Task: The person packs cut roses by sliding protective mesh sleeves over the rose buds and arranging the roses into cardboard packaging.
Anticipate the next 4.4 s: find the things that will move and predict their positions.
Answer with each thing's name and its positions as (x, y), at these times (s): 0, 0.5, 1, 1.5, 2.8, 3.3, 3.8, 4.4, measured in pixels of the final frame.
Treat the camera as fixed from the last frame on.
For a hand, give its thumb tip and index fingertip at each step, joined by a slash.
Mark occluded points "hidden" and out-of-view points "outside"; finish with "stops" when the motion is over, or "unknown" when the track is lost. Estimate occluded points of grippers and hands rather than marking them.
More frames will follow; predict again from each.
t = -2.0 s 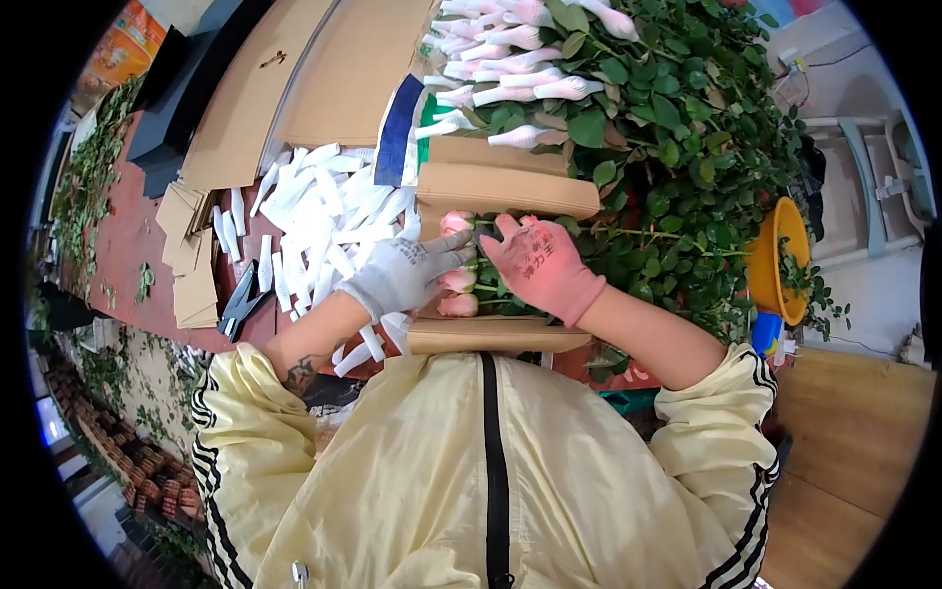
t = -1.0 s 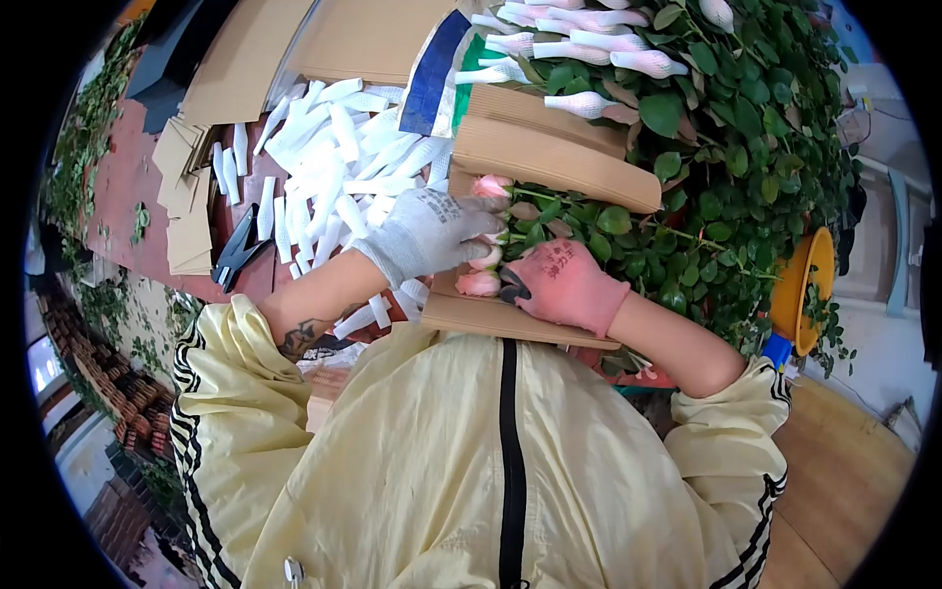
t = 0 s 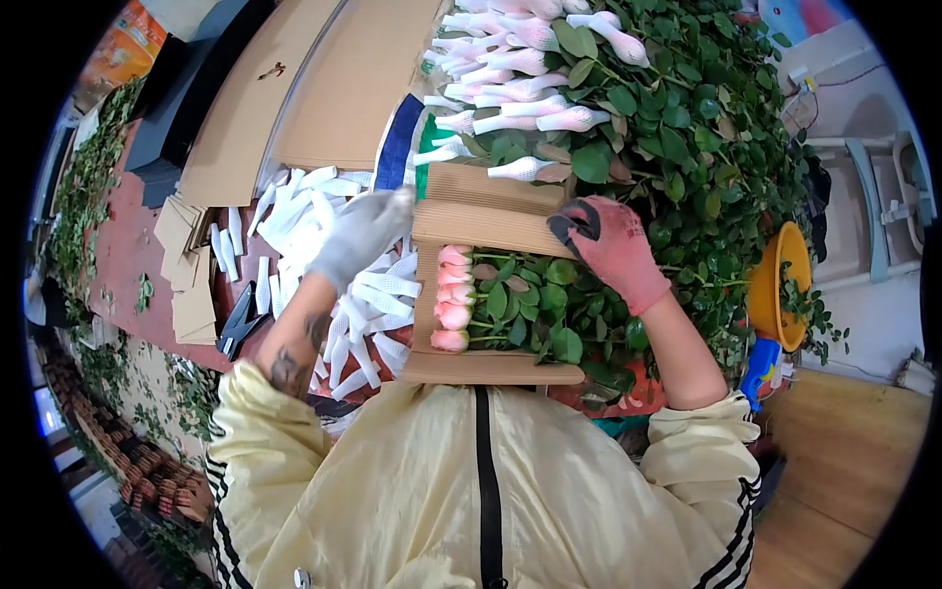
corrugated cardboard wrap: (497, 231) (509, 228) (530, 169) (530, 169) (530, 169) (526, 166) (512, 360) (501, 272)
left hand: (402, 184)/(400, 191) (426, 206)/(417, 221) (264, 279)/(306, 325) (422, 309)/(440, 264) (417, 341)/(448, 331) (427, 332)/(456, 309) (418, 332)/(433, 320) (260, 291)/(255, 264)
right hand: (566, 233)/(572, 217) (614, 220)/(610, 193) (791, 230)/(767, 186) (611, 239)/(634, 179) (481, 311)/(482, 294) (615, 175)/(632, 141) (495, 319)/(473, 270) (460, 342)/(439, 297)

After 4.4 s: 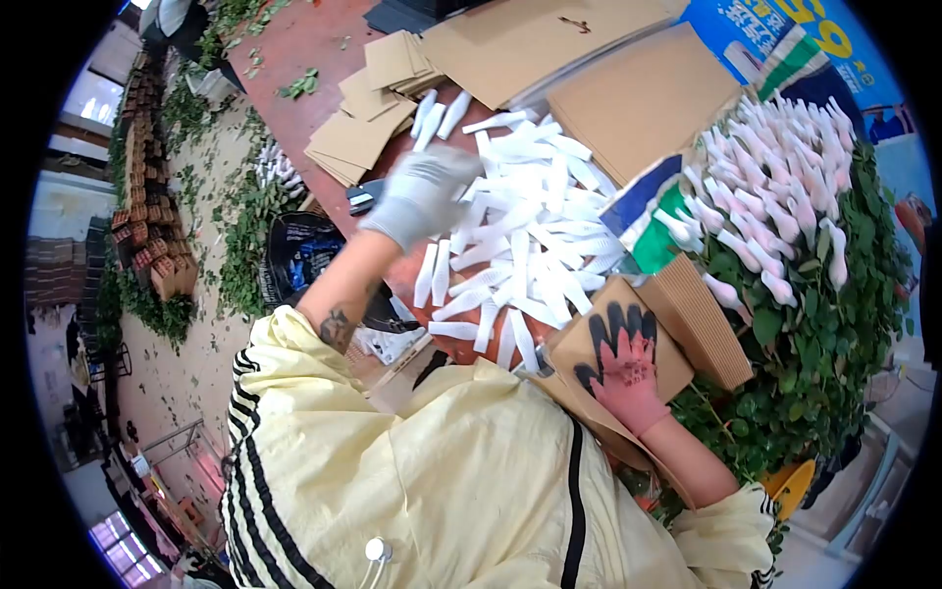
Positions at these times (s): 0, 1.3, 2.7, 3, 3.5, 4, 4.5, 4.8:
corrugated cardboard wrap: (648, 346) (650, 371) (647, 358) (652, 345) (634, 352) (673, 369) stops
small cardboard divider: hidden (623, 336) (616, 338) (623, 331) (623, 335) (650, 353) stops
single mesh-sleeved rose: (838, 268) (838, 268) (838, 268) (838, 268) (838, 268) (838, 268) (860, 268) (887, 280)
single mesh-sleeved rose: (835, 236) (835, 236) (835, 236) (835, 236) (835, 236) (835, 236) (878, 244) (907, 250)
left hand: (475, 194)/(490, 168) (598, 402)/(600, 390) (572, 410)/(580, 385) (577, 414)/(581, 390) (554, 391)/(576, 378) (791, 345)/(798, 334) (836, 208)/(847, 192) (858, 208)/(865, 196)
right hand: (585, 374)/(599, 327) (690, 407)/(698, 376) (638, 369)/(643, 373) (616, 375)/(621, 351) (849, 314)/(858, 303) (854, 316)/(856, 296) (883, 273)/(883, 266) (903, 282)/(908, 278)

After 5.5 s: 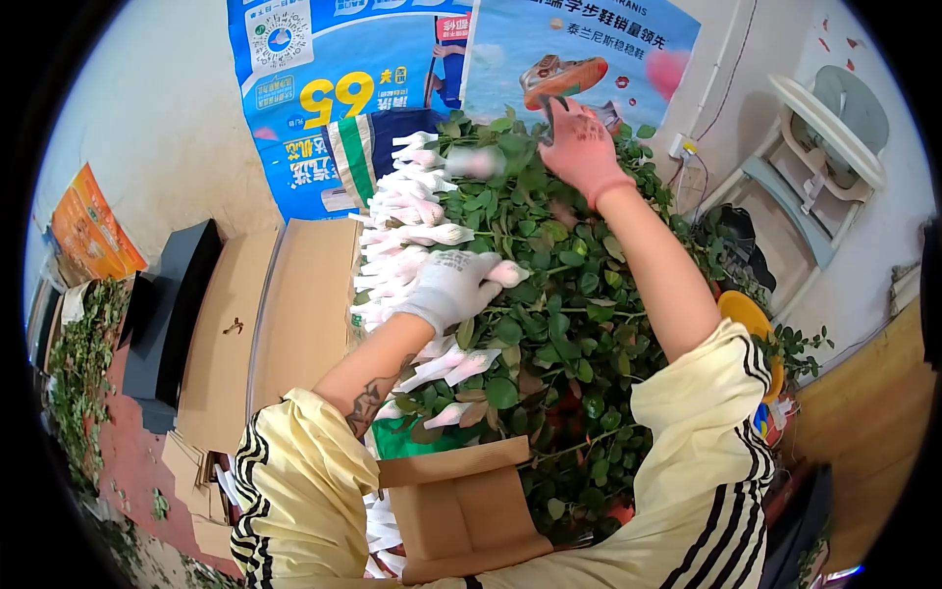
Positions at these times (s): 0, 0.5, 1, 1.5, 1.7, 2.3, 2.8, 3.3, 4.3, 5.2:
single mesh-sleeved rose: (475, 162) (600, 198) hidden (454, 138) stops
bunch of mesh-sleeved roses: hidden hidden hidden (484, 211) (499, 169) (525, 114) (474, 176) (520, 138) (497, 162) hidden
left hand: (496, 283)/(488, 273) (511, 242)/(516, 208) (453, 261)/(469, 224) (463, 219)/(451, 212) (441, 187)/(442, 173) (432, 217)/(421, 204) (440, 193)/(456, 186) (447, 205)/(444, 189) (423, 149)/(441, 155) (445, 234)/(436, 204)
right hand: (547, 130)/(549, 101) (621, 234)/(619, 219) (861, 120)/(858, 107) (501, 240)/(495, 204) (525, 196)/(526, 170) (548, 147)/(539, 116) (514, 194)/(501, 157) (542, 166)/(540, 143) (529, 181)/(523, 158) unknown

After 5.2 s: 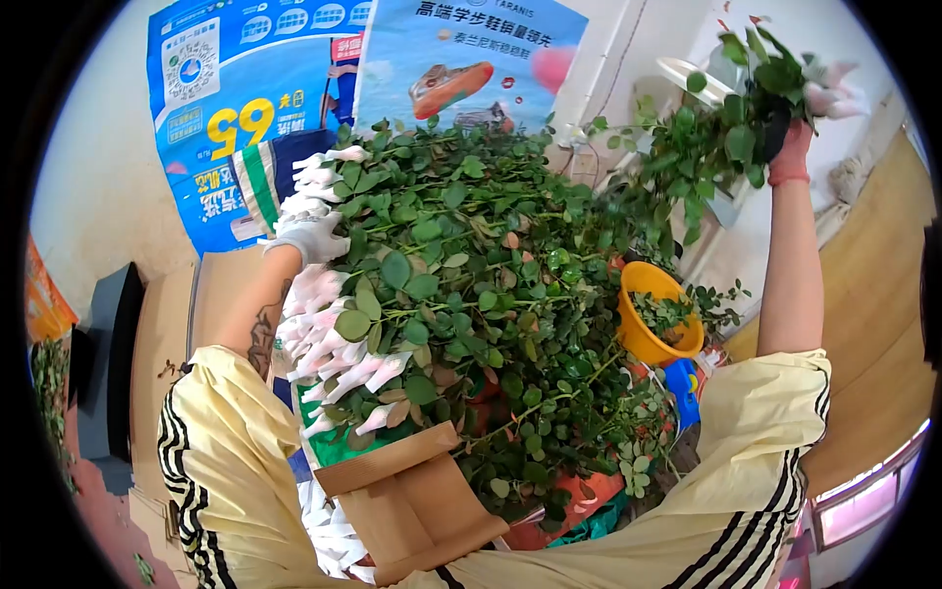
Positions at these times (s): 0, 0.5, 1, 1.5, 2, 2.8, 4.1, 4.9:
bunch of mesh-sleeved roses: (807, 91) hidden hidden (833, 54) (556, 310) (612, 362) (435, 426) (709, 264)
single mesh-sleeved rose: hidden (559, 22) (373, 83) (205, 245) hidden hidden hidden hidden
left hand: (346, 246)/(336, 220) (433, 197)/(396, 104) (402, 72)/(400, 54) (271, 181)/(253, 162) (570, 470)/(567, 217) (611, 441)/(639, 321) (500, 511)/(435, 434) (416, 583)/(406, 558)

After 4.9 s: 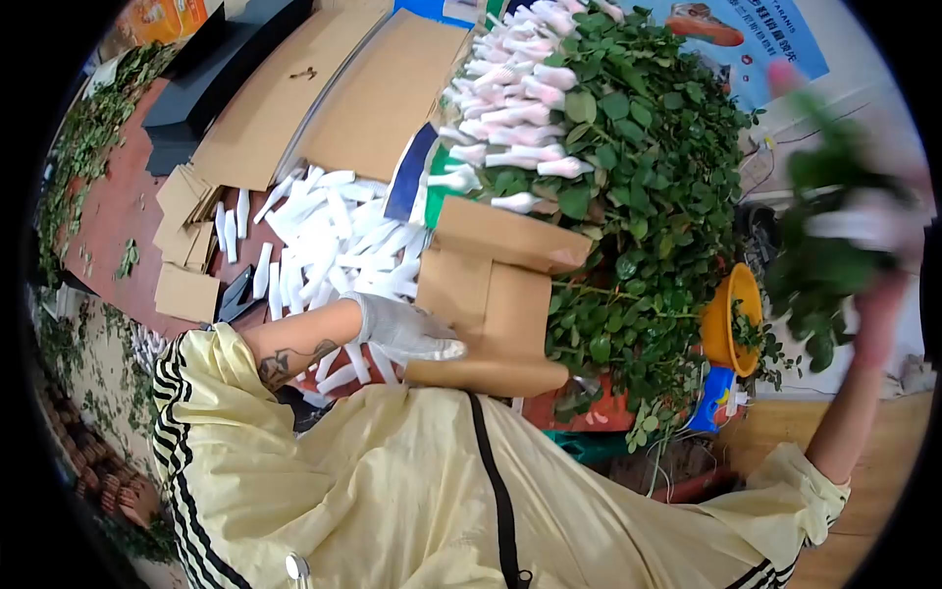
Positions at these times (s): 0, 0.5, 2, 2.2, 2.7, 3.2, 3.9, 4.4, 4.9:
bunch of mesh-sleeved roses: (868, 224) (482, 288) (465, 289) (466, 293) stops
white mesh sleeve: hidden hidden (449, 319) (445, 334) (443, 335) (445, 334) (441, 336) (443, 334) (422, 324)
left hand: (464, 367)/(452, 345) (447, 383)/(451, 340) (436, 306)/(448, 294) (438, 304)/(447, 289) (417, 291)/(416, 291) (429, 288)/(427, 291) (449, 284)/(433, 286) (417, 331)/(420, 325) (381, 312)/(385, 296)
right hand: (813, 252)/(826, 203) (523, 309)/(520, 275) (490, 342)/(482, 317) (484, 345)/(482, 322) (483, 352)/(474, 318) (484, 351)/(477, 316) (481, 350)/(475, 320) stops

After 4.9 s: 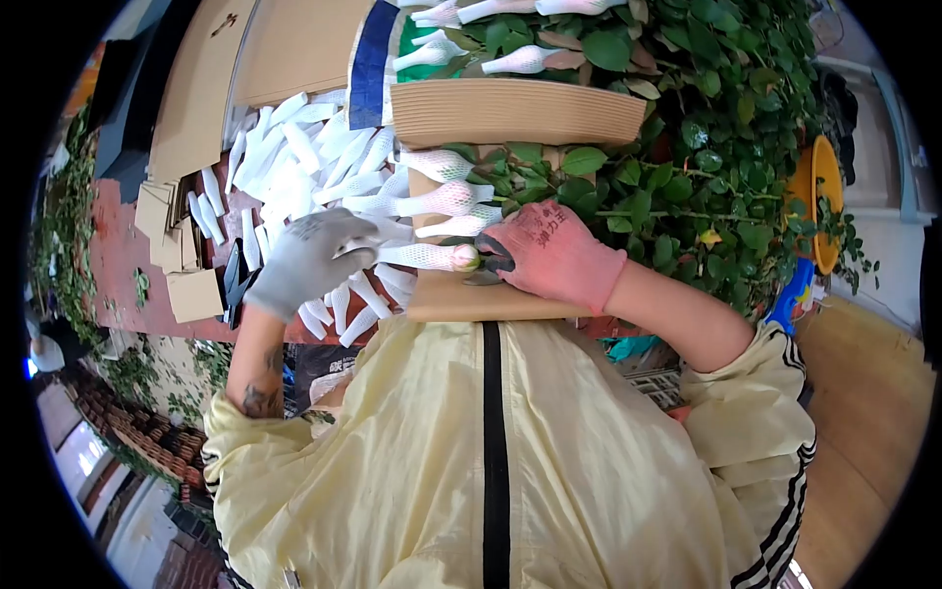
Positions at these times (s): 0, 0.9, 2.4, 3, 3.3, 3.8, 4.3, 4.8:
white mesh sleeve: (456, 227) (456, 227) (456, 227) (437, 241) (372, 249) hidden hidden hidden
left hand: (367, 259)/(369, 235) (405, 287)/(395, 246) (469, 324)/(460, 289) (394, 251)/(397, 235) (378, 265)/(377, 220) (493, 322)/(466, 266) (496, 323)/(462, 275) (493, 322)/(458, 273)
right hand: (504, 268)/(497, 237) (501, 262)/(495, 239) (503, 254)/(496, 223) (508, 242)/(501, 221) (506, 252)/(493, 229) (496, 229)/(484, 195) (493, 238)/(480, 194) (499, 238)/(492, 202)

